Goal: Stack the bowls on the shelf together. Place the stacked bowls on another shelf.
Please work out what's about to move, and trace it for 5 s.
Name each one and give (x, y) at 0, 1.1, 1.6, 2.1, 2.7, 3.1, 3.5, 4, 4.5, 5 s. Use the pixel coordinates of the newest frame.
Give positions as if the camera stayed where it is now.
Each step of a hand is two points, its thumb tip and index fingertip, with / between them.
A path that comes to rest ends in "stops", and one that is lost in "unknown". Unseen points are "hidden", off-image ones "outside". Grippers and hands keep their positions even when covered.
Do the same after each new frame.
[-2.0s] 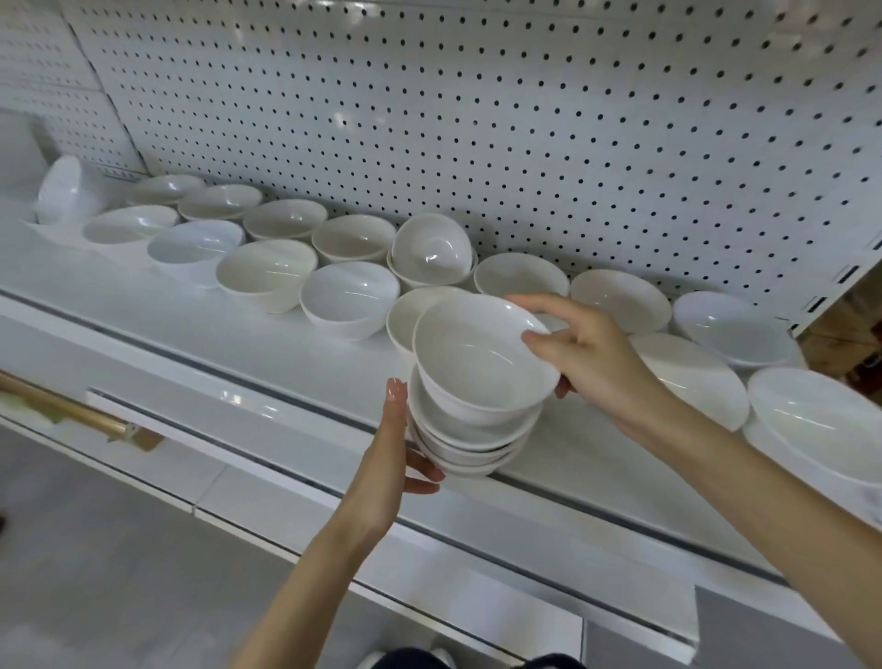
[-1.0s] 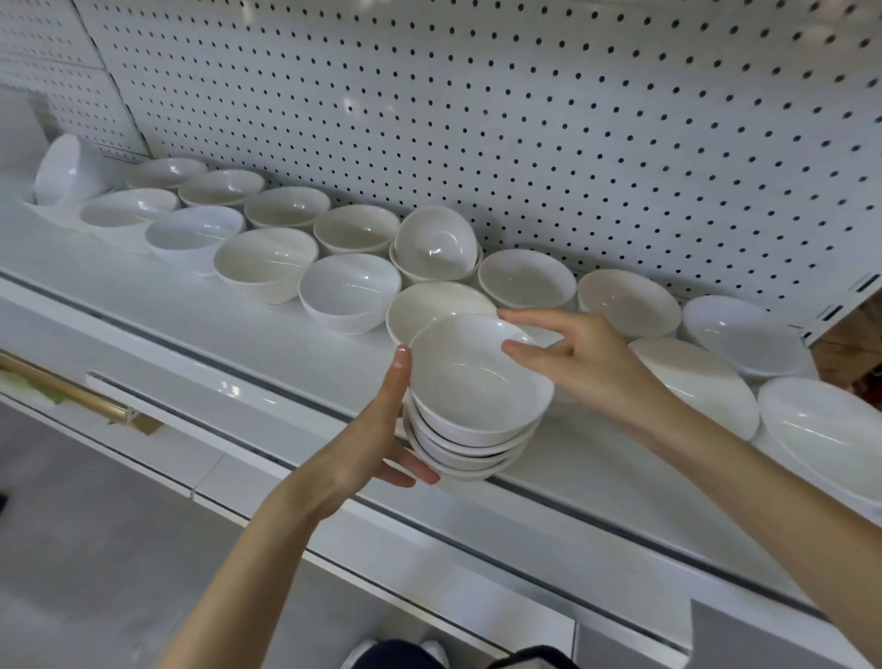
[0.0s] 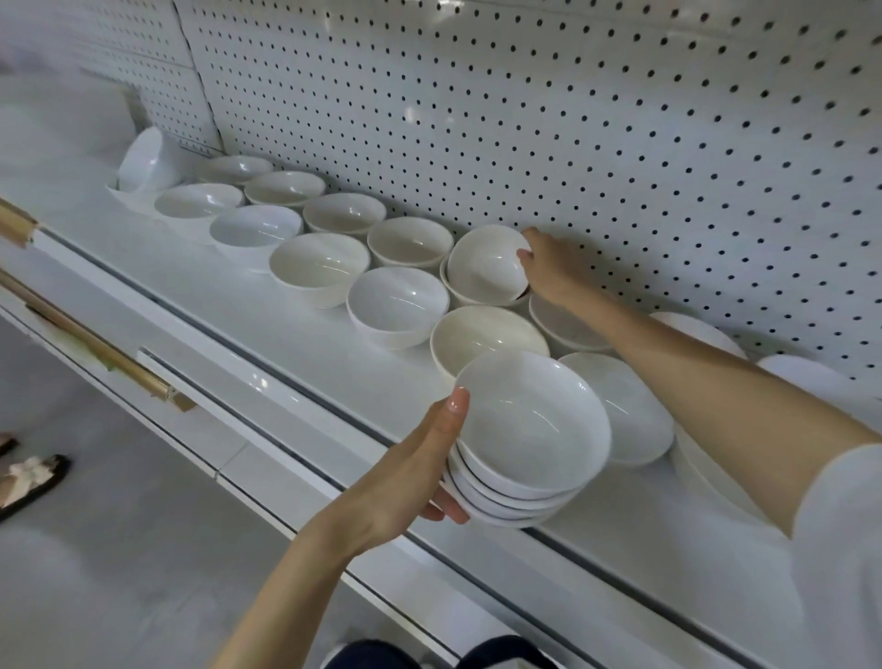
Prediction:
stack of white bowls: (513, 502) (500, 502) (495, 501) (486, 496) (476, 491) (470, 488) (472, 487) (465, 517) outside hidden
white bowl: (531, 425) (515, 463) (510, 470) (503, 474) (494, 468) (488, 469) (489, 469) (485, 501) outside hidden
white bowl: (489, 265) (551, 416) (520, 415) (512, 400) (488, 398) (480, 392) (488, 389) (495, 426) outside hidden
left hand: (454, 397)/(484, 386) (436, 384)/(488, 397) (462, 373)/(505, 402) (459, 389)/(495, 404) (454, 399)/(494, 396) (446, 411)/(496, 384) (451, 393)/(501, 378) (442, 446)/(504, 402) outside unknown
right hand: (525, 245)/(526, 243) (598, 372)/(561, 328) (583, 392)/(556, 347) (588, 385)/(567, 370) (588, 459)/(610, 407) (558, 452)/(628, 420) (552, 455)/(606, 429) (534, 492)/(613, 463) outside unknown

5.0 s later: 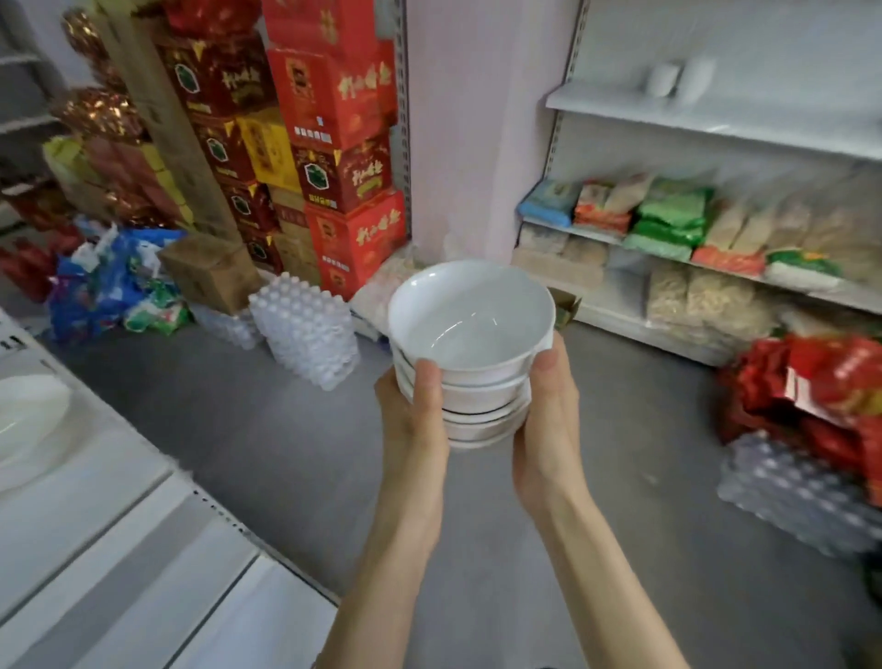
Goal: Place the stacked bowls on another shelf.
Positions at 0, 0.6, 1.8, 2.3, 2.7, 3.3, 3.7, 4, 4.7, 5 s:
stack of white bowls: (475, 423) (646, 224) (748, 93) (738, 95) (730, 100) (720, 102) (723, 98) (722, 95) (726, 86) (725, 88)
white bowl: (473, 396) (657, 190) (758, 71) (746, 75) (738, 81) (728, 83) (731, 79) (731, 76) stops
white bowl: (471, 320) (663, 158) (766, 55) (754, 62) (745, 68) (734, 71) (738, 67) (739, 65) stops
left hand: (436, 355)/(416, 327) (646, 152)/(615, 174) (756, 45)/(742, 69) (743, 52)/(730, 78) (733, 64)/(722, 83) (725, 65)/(711, 86) (732, 61)/(716, 79) (728, 58)/(713, 80) (736, 55)/(721, 67) (731, 63)/(715, 78)
right hand: (530, 341)/(513, 297) (700, 146)/(681, 159) (785, 52)/(780, 59) (767, 59)/(767, 63) (758, 66)/(757, 70) (747, 66)/(744, 73) (748, 65)/(744, 73) (749, 67)/(747, 75) (746, 62)/(745, 68) (738, 73)/(746, 76)

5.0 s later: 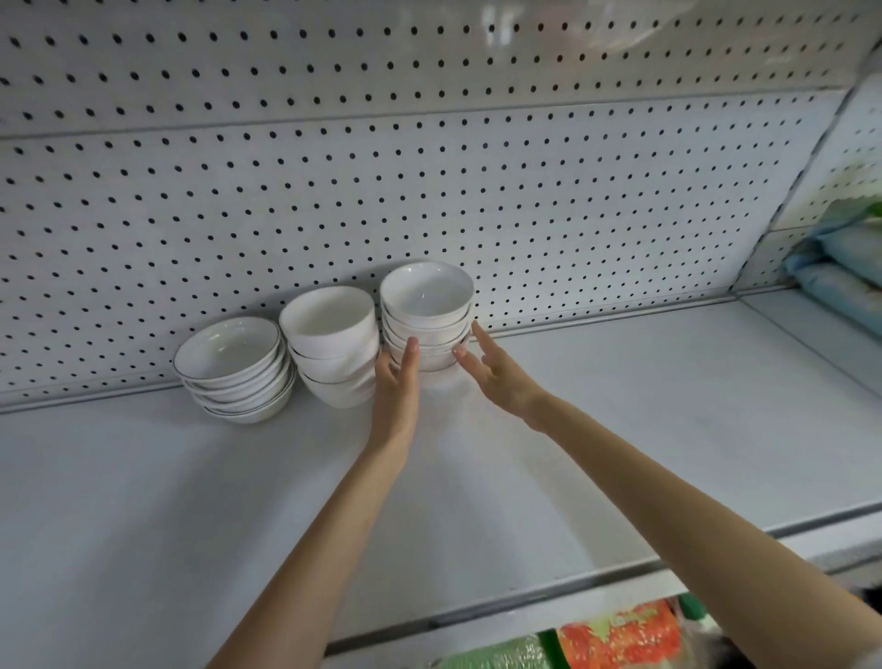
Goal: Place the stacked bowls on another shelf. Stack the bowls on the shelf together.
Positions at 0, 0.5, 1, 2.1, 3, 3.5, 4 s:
left hand: (416, 331)/(394, 340) (351, 578)/(263, 499) unknown
right hand: (450, 346)/(467, 319) (443, 540)/(407, 427) unknown

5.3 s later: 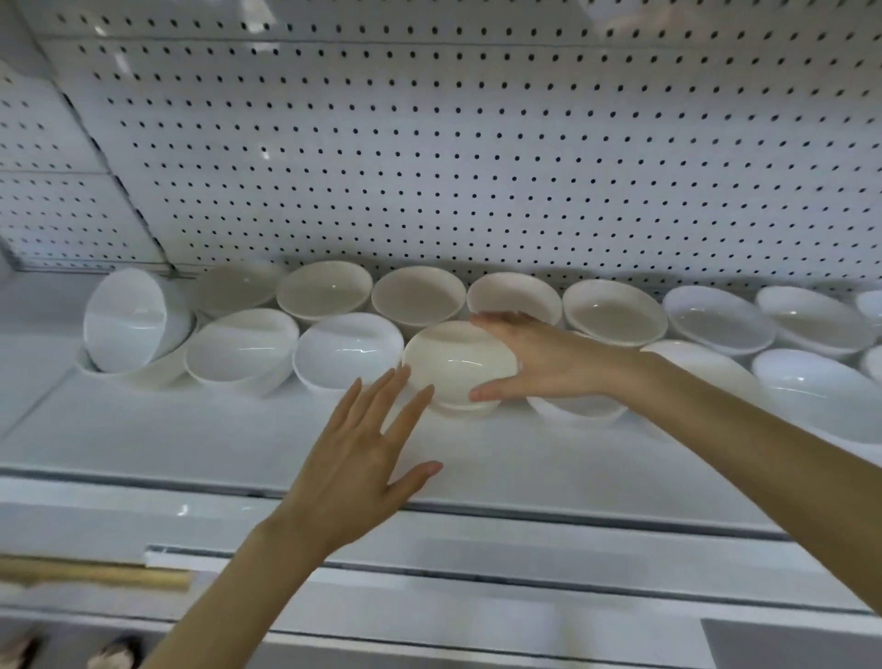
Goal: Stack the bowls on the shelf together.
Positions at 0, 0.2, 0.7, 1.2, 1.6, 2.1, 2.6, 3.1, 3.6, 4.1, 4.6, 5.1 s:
cream bowl: (460, 367) (457, 367) (453, 385) (456, 414) (457, 416) (464, 402) (486, 443) stops
cream bowl: (514, 298) (514, 298) (514, 298) (514, 298) (514, 298) (514, 307) (515, 299) (498, 298) (456, 361) (455, 383) (462, 386) (465, 389)
left hand: (437, 459)/(426, 390) (413, 472)/(403, 405) (409, 482)/(396, 409) (435, 473)/(402, 383) (455, 467)/(413, 378) (472, 457)/(416, 377) (454, 437)/(400, 372) (385, 376)/(378, 346) (464, 409)/(383, 350) (455, 428)/(389, 371) (466, 434)/(398, 373) (468, 433)/(399, 377)
right hand: (463, 400)/(461, 315) (438, 381)/(450, 311) (425, 388)/(436, 342) (461, 396)/(454, 330) (519, 287)/(524, 253) (512, 281)/(504, 271) (534, 273)/(516, 267) (529, 275)/(513, 270) (485, 326)/(477, 334) (478, 323)/(494, 351) (488, 330)/(496, 356) (483, 340)/(495, 359)

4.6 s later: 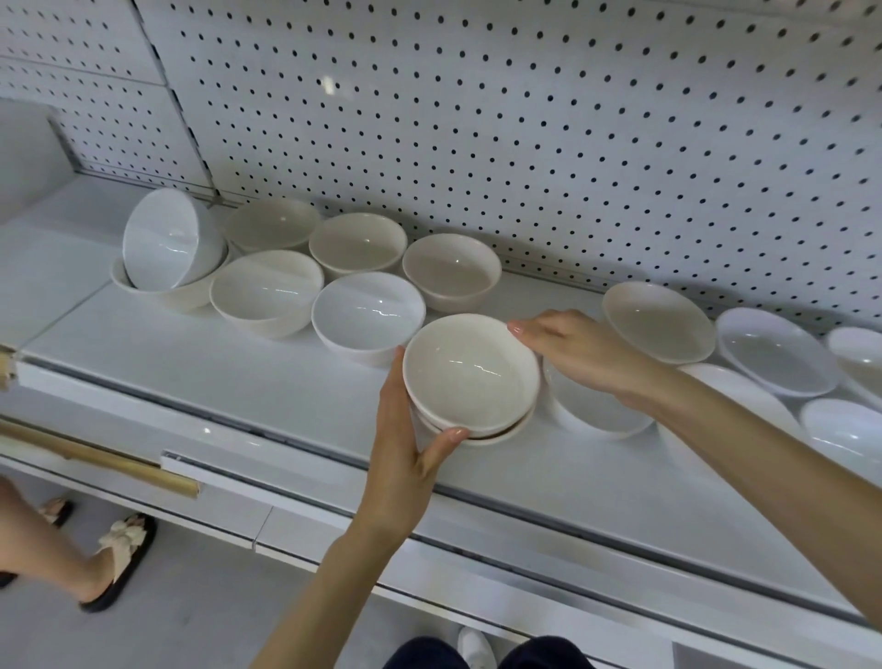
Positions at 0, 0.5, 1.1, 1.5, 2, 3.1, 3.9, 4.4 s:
cream bowl: (471, 374) (473, 378) (468, 428) stops
cream bowl: (452, 270) (452, 270) (451, 272) (466, 265) (513, 274) (480, 362) (474, 385) (474, 385)
left hand: (466, 423)/(410, 345) (469, 421)/(412, 349) (442, 399)/(399, 348) (428, 401)/(388, 344) (428, 343)/(403, 289) (469, 391)/(407, 340) (438, 365)/(426, 329) (447, 377)/(421, 334)
right hand: (513, 318)/(517, 346) (506, 327)/(516, 348) (478, 265)/(481, 278) (506, 272)/(496, 278) (555, 273)/(537, 279) (514, 324)/(500, 336) (647, 274)/(630, 274) (681, 392)/(648, 343)

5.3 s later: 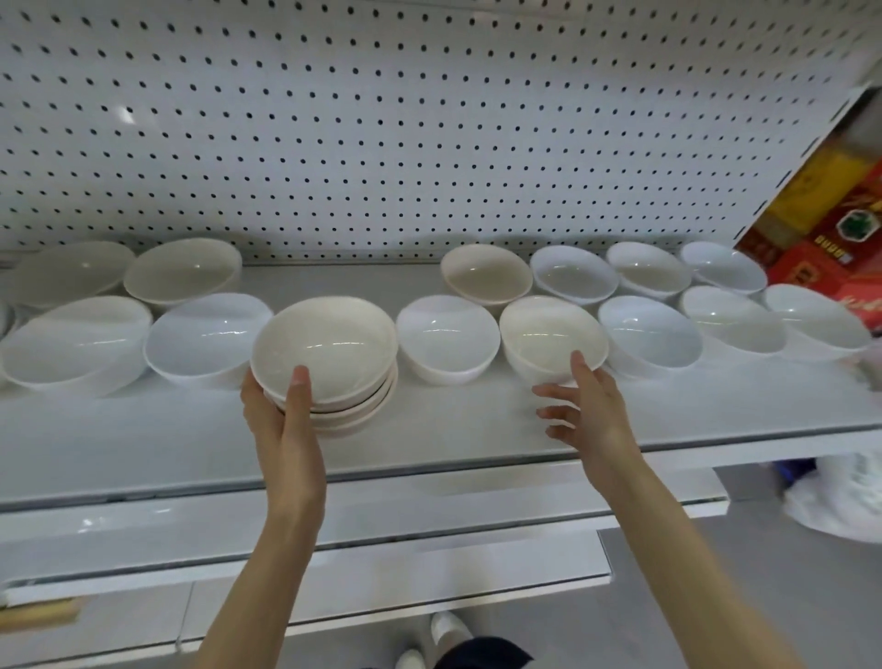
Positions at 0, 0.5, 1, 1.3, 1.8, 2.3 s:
cream bowl: (553, 341) (556, 344) (445, 279) (339, 285) (308, 319) (317, 336)
left hand: (298, 369)/(264, 343) (297, 367)/(273, 343) (227, 357)/(217, 327) (203, 323)/(198, 287) (229, 341)/(244, 296) (241, 358)/(251, 320)
right hand: (574, 348)/(574, 356) (574, 368)/(563, 369) (482, 306)/(455, 328) (392, 297)/(377, 313) (361, 314)/(351, 324) (363, 325)/(353, 333)

